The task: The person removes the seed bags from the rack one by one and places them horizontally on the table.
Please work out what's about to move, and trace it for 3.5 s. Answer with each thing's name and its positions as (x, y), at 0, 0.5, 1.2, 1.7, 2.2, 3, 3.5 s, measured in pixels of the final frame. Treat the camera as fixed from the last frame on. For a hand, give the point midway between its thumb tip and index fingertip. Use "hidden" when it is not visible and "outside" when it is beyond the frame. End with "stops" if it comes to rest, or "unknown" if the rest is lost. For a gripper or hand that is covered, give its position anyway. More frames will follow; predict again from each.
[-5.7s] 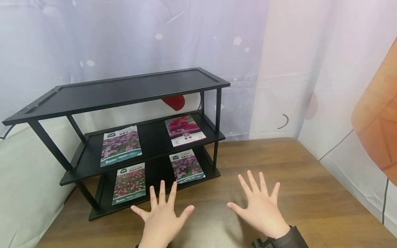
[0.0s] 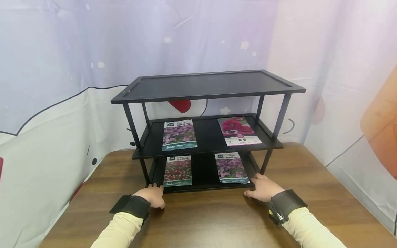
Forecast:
left hand: (162, 199) (162, 199) (162, 199) (161, 198) (157, 190) (163, 154) (163, 135)
right hand: (250, 189) (250, 189) (250, 189) (250, 189) (243, 179) (215, 155) (200, 133)

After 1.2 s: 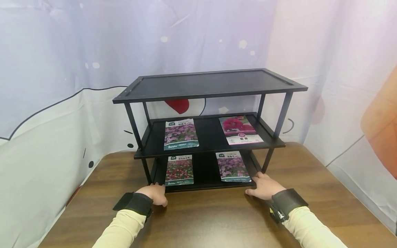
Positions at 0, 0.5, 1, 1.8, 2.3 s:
left hand: (164, 198) (163, 197) (159, 189) (165, 153) (164, 135)
right hand: (251, 188) (252, 188) (245, 178) (217, 154) (202, 132)

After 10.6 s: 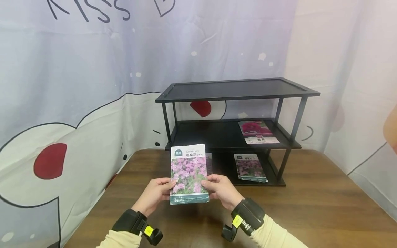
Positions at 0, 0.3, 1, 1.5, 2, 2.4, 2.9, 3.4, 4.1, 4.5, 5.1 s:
teal seed bag with purple flowers: (189, 174) (186, 179) (187, 189) (185, 192) (184, 197) (181, 201) (179, 204) (176, 206) (177, 206) (177, 206) (185, 213)
left hand: (178, 184) (176, 188) (173, 198) (169, 201) (168, 207) (165, 212) (163, 216) (161, 219) stops
right hand: (201, 185) (200, 189) (200, 197) (197, 201) (195, 207) (193, 212) (192, 216) stops

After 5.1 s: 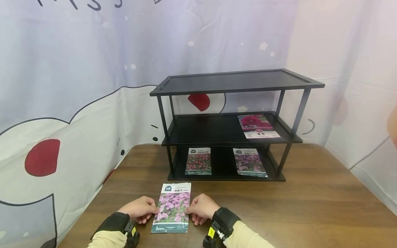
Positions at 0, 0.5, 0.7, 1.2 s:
left hand: (156, 214) (184, 201) (203, 189) unknown
right hand: (188, 215) (205, 212) (224, 195) unknown

